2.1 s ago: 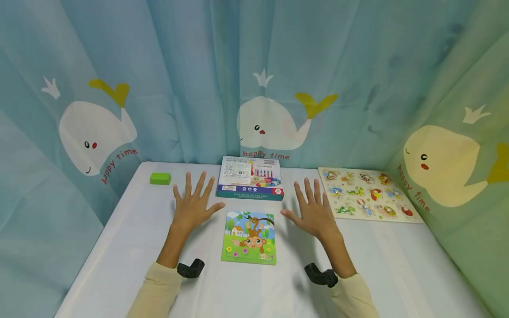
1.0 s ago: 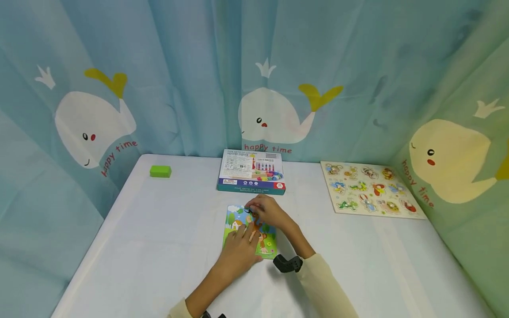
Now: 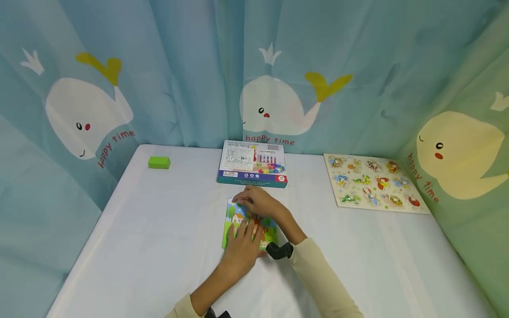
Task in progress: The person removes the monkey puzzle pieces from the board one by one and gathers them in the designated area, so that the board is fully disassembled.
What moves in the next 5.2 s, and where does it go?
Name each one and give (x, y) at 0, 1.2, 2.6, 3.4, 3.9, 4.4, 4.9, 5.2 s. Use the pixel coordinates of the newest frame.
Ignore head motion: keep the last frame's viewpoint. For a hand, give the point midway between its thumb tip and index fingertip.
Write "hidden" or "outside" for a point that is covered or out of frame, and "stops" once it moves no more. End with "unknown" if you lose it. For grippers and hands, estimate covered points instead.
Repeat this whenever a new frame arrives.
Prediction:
puzzle piece with cloud and treetop: (235, 208) (237, 201) (250, 200) (288, 211) stops
right hand: (246, 202) (243, 202) (254, 198) (302, 205) stops

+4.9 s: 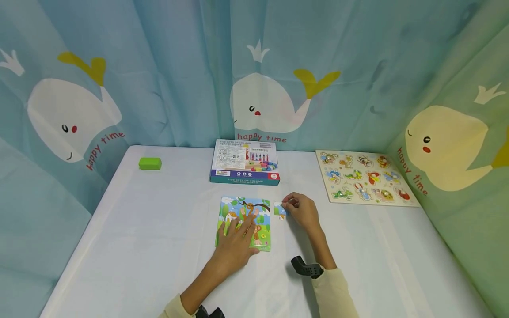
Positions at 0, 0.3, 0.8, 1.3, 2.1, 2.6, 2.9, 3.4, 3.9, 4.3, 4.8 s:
puzzle piece with monkey tail: (245, 207) (245, 207) (245, 207) (245, 207) (245, 207) (245, 207) (242, 205) (241, 204) (241, 204) (245, 199) (247, 196)
right hand: (293, 204) (294, 201) (260, 203) (249, 205) (248, 204) (249, 204) (251, 202) (253, 203) (256, 204) (258, 197) (259, 193)

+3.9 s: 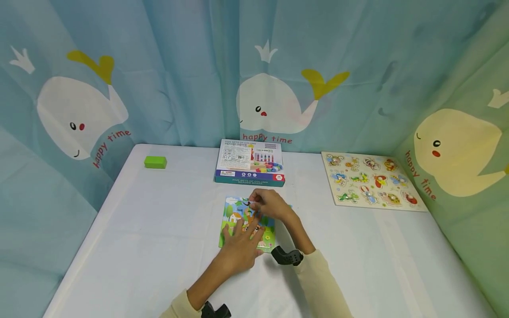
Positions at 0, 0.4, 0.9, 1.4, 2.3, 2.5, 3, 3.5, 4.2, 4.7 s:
puzzle piece with monkey tail: (247, 205) (251, 201) (253, 197) (270, 194) (308, 213) stops
right hand: (261, 205) (263, 198) (264, 194) (283, 188) (323, 206) (323, 206) (324, 207) (319, 212) stops

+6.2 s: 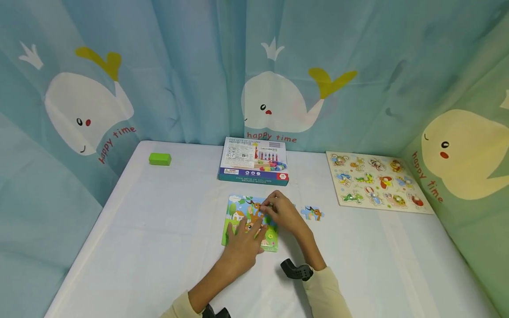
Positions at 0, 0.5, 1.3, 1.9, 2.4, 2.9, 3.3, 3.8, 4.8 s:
puzzle piece with dark branch: (269, 208) (269, 208) (269, 208) (269, 208) (267, 206) (268, 206) (267, 207) (270, 202) (338, 209)
right hand: (271, 209) (270, 212) (268, 208) (268, 208) (267, 207) (273, 204) (275, 205) (280, 199) (353, 204)

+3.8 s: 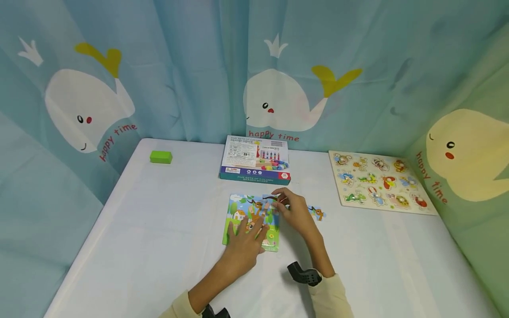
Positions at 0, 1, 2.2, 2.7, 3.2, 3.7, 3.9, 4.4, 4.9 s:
puzzle piece with dark branch: (271, 201) (341, 210) (337, 218) stops
right hand: (282, 199) (355, 205) (353, 213) (352, 215) (353, 214) (339, 204) (308, 202) (263, 208) (255, 210)

